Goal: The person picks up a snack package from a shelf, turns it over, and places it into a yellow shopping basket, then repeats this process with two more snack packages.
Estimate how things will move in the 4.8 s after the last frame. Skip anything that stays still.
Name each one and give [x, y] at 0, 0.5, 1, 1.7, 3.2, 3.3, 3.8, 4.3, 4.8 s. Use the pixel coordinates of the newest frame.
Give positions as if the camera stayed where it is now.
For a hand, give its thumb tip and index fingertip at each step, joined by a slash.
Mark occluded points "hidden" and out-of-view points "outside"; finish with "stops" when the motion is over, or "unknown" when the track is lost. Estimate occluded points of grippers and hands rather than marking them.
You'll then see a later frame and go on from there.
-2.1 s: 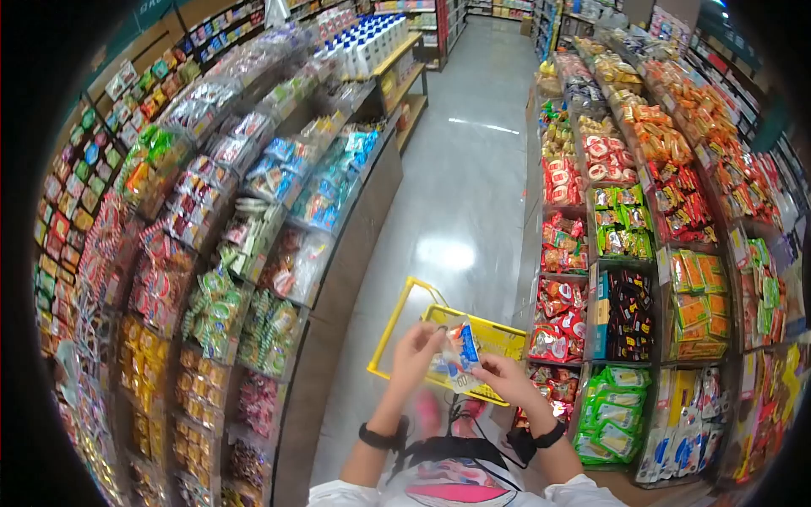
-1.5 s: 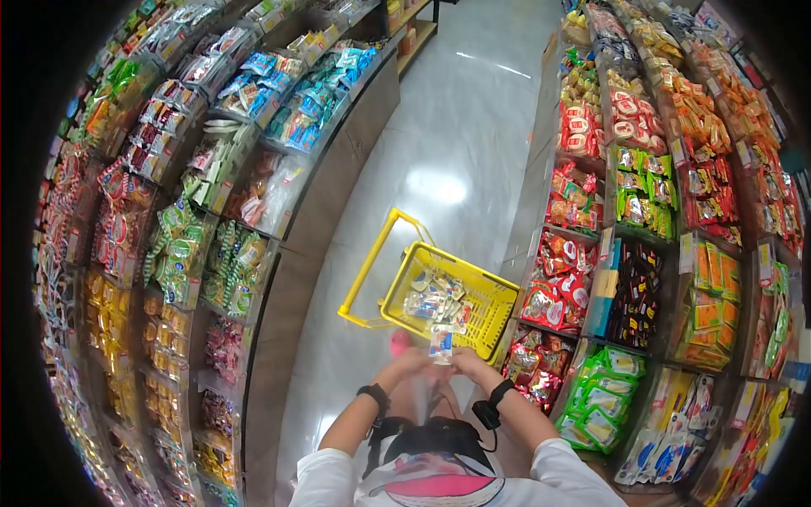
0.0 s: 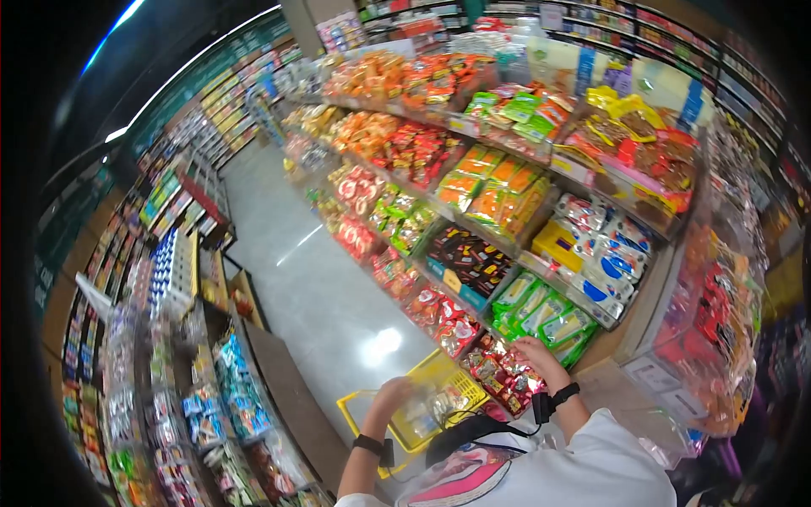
white and red snack packet: hidden hidden hidden [570, 212] [384, 380] [377, 393] [349, 435] [334, 451] [316, 456]
left hand: [406, 381]/[411, 379] [444, 310]/[450, 308] [514, 230]/[527, 235] [556, 220]/[567, 229] [396, 391]/[393, 379] [381, 402]/[379, 390] [347, 436]/[342, 427] [325, 451]/[323, 442] [305, 463]/[304, 456]
right hand: [515, 342]/[513, 345] [515, 302]/[511, 303] [521, 210]/[525, 216] [579, 219]/[579, 201] [399, 402]/[401, 394] [389, 415]/[393, 406] [372, 456]/[370, 442] [362, 473]/[360, 455] [344, 459]/[342, 450]

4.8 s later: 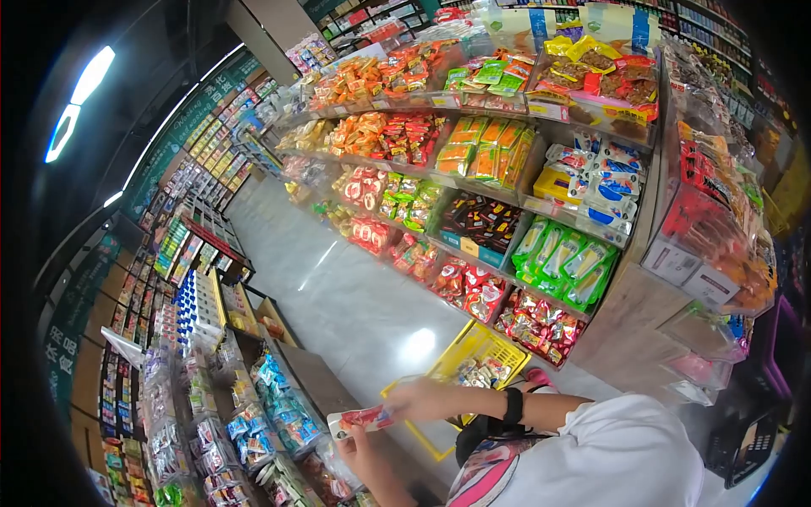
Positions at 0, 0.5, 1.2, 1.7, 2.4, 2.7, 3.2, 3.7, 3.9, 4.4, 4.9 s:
white and red snack packet: [364, 421] [370, 423] [367, 438] [368, 443] [377, 435] [382, 441] [399, 451] [411, 451] [418, 447] [457, 390] [484, 383]
left hand: [353, 428]/[351, 423] [359, 440]/[369, 433] [359, 456]/[363, 448] [360, 459]/[358, 448] [367, 456]/[362, 445] [374, 459]/[370, 449] [386, 465]/[384, 459] [403, 464]/[405, 458] [406, 457]/[410, 453] [445, 408]/[442, 406] [476, 395]/[473, 400]
right hand: [393, 419]/[389, 412] [385, 404]/[392, 397] [381, 414]/[388, 412] [381, 420]/[378, 417] [386, 407]/[380, 401] [387, 413]/[379, 403] [404, 441]/[396, 445] [406, 436]/[412, 443] [411, 429]/[419, 435] [460, 373]/[462, 375] [484, 366]/[484, 363]

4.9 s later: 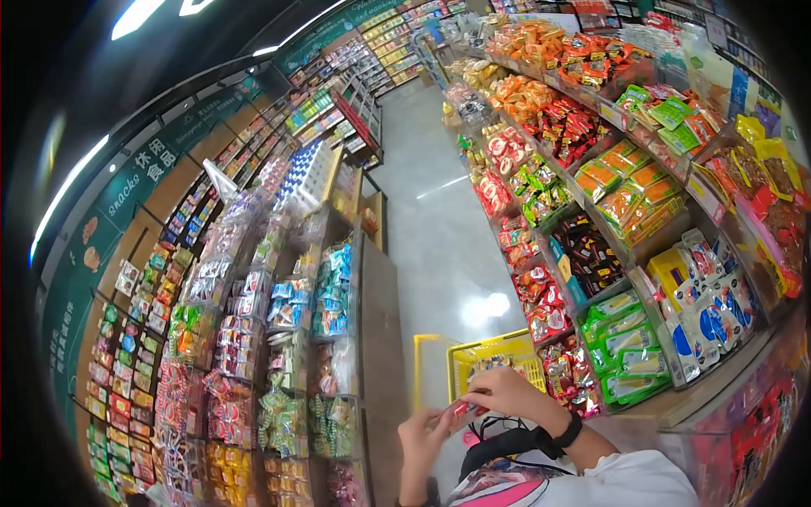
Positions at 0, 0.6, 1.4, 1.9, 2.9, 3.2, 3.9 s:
white and red snack packet: [461, 409] [466, 418] [452, 412] [435, 410] [440, 395] [431, 391] [433, 399]
left hand: [448, 413]/[444, 414] [455, 422]/[454, 420] [438, 415]/[438, 413] [420, 414]/[420, 418] [416, 402]/[419, 393] [407, 400]/[414, 391] [406, 406]/[419, 404]
right hand: [470, 399]/[475, 395] [467, 412]/[465, 407] [459, 404]/[457, 399] [444, 403]/[446, 398] [456, 382]/[457, 380] [457, 377]/[457, 372] [458, 397]/[456, 389]

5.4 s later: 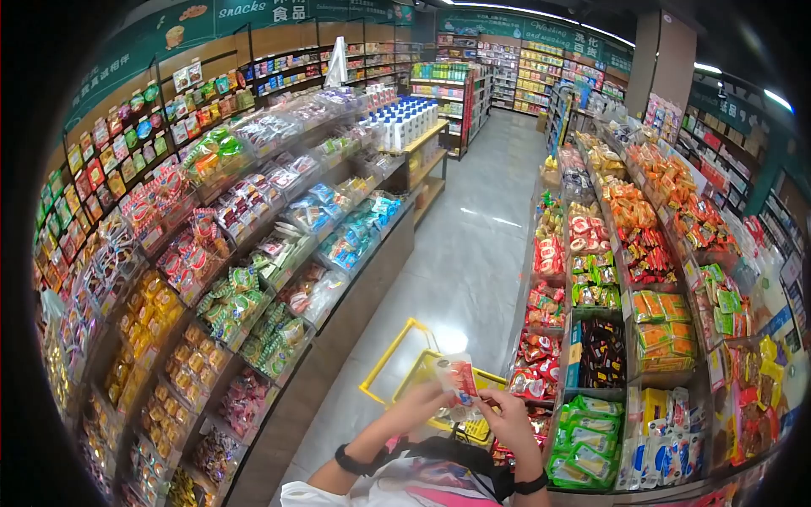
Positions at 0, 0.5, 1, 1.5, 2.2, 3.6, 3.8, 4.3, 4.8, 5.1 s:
white and red snack packet: [460, 383] [448, 331] [422, 299] [434, 311] [435, 347] hidden hidden hidden hidden hidden
white and blue snack packet: hidden hidden hidden hidden hidden hidden [628, 475] [628, 475] [621, 473] [623, 459]
left hand: [451, 396]/[455, 395] [437, 356]/[443, 342] [410, 309]/[416, 302] [421, 318]/[420, 312] [426, 347]/[428, 348] [509, 365]/[511, 369] [579, 363]/[583, 369] [645, 424]/[654, 424] [642, 441]/[643, 442] [645, 432]/[650, 435]
right hand: [479, 403]/[478, 394] [460, 347]/[463, 340] [426, 319]/[432, 315] [434, 322]/[439, 318] [449, 347]/[454, 350] [588, 450]/[592, 449] [627, 441]/[633, 439] [642, 452]/[645, 455] stops

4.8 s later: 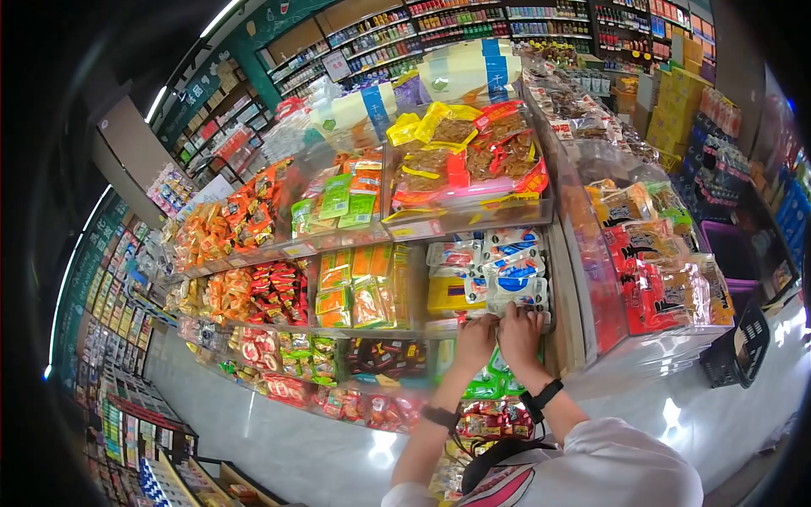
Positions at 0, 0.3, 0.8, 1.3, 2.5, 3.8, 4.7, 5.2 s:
white and blue snack packet: [517, 299] [503, 304] [458, 358] [394, 435] outside outside outside [424, 488]
left hand: [494, 325]/[494, 320] [485, 331]/[489, 323] [451, 421]/[449, 411] [362, 499]/[361, 505] outside outside outside outside
right hand: [507, 320]/[511, 314] [505, 322]/[508, 318] [445, 381]/[445, 376] [381, 471]/[372, 467] outside outside outside outside/[411, 505]

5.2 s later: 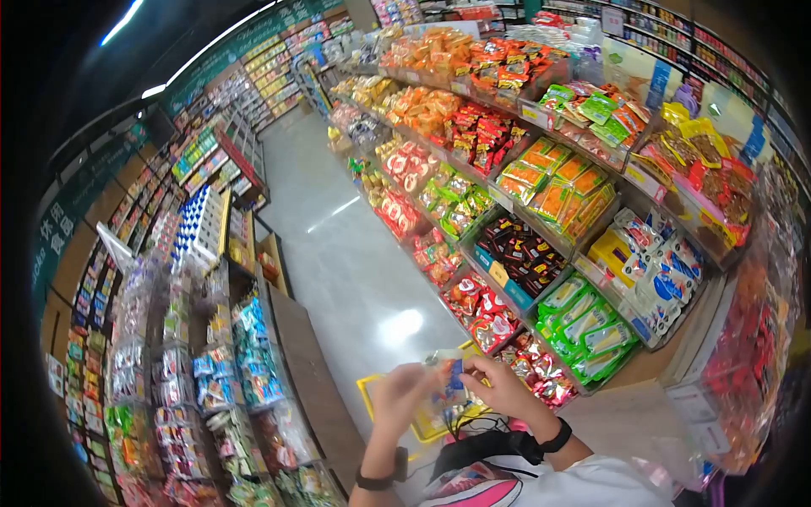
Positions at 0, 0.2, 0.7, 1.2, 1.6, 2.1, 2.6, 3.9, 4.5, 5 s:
white and blue snack packet: [447, 376] [460, 366] [473, 366] [479, 380] [509, 374] [531, 370] [536, 358] [512, 376] [503, 393] [506, 403]
left hand: [430, 379]/[426, 371] [443, 368]/[438, 361] [459, 370]/[453, 368] [467, 384]/[463, 383] [497, 383]/[492, 377] [523, 395]/[519, 384] [533, 388]/[531, 376] [503, 396]/[499, 383] [489, 397]/[484, 389] [488, 395]/[486, 389]
right hand: [463, 380]/[462, 373] [475, 367]/[473, 358] [482, 360]/[483, 357] [490, 375]/[486, 368] [520, 369]/[515, 362] [546, 372]/[543, 363] [551, 366]/[548, 359] [524, 378]/[518, 371] [511, 383]/[508, 379] [510, 387]/[508, 385]

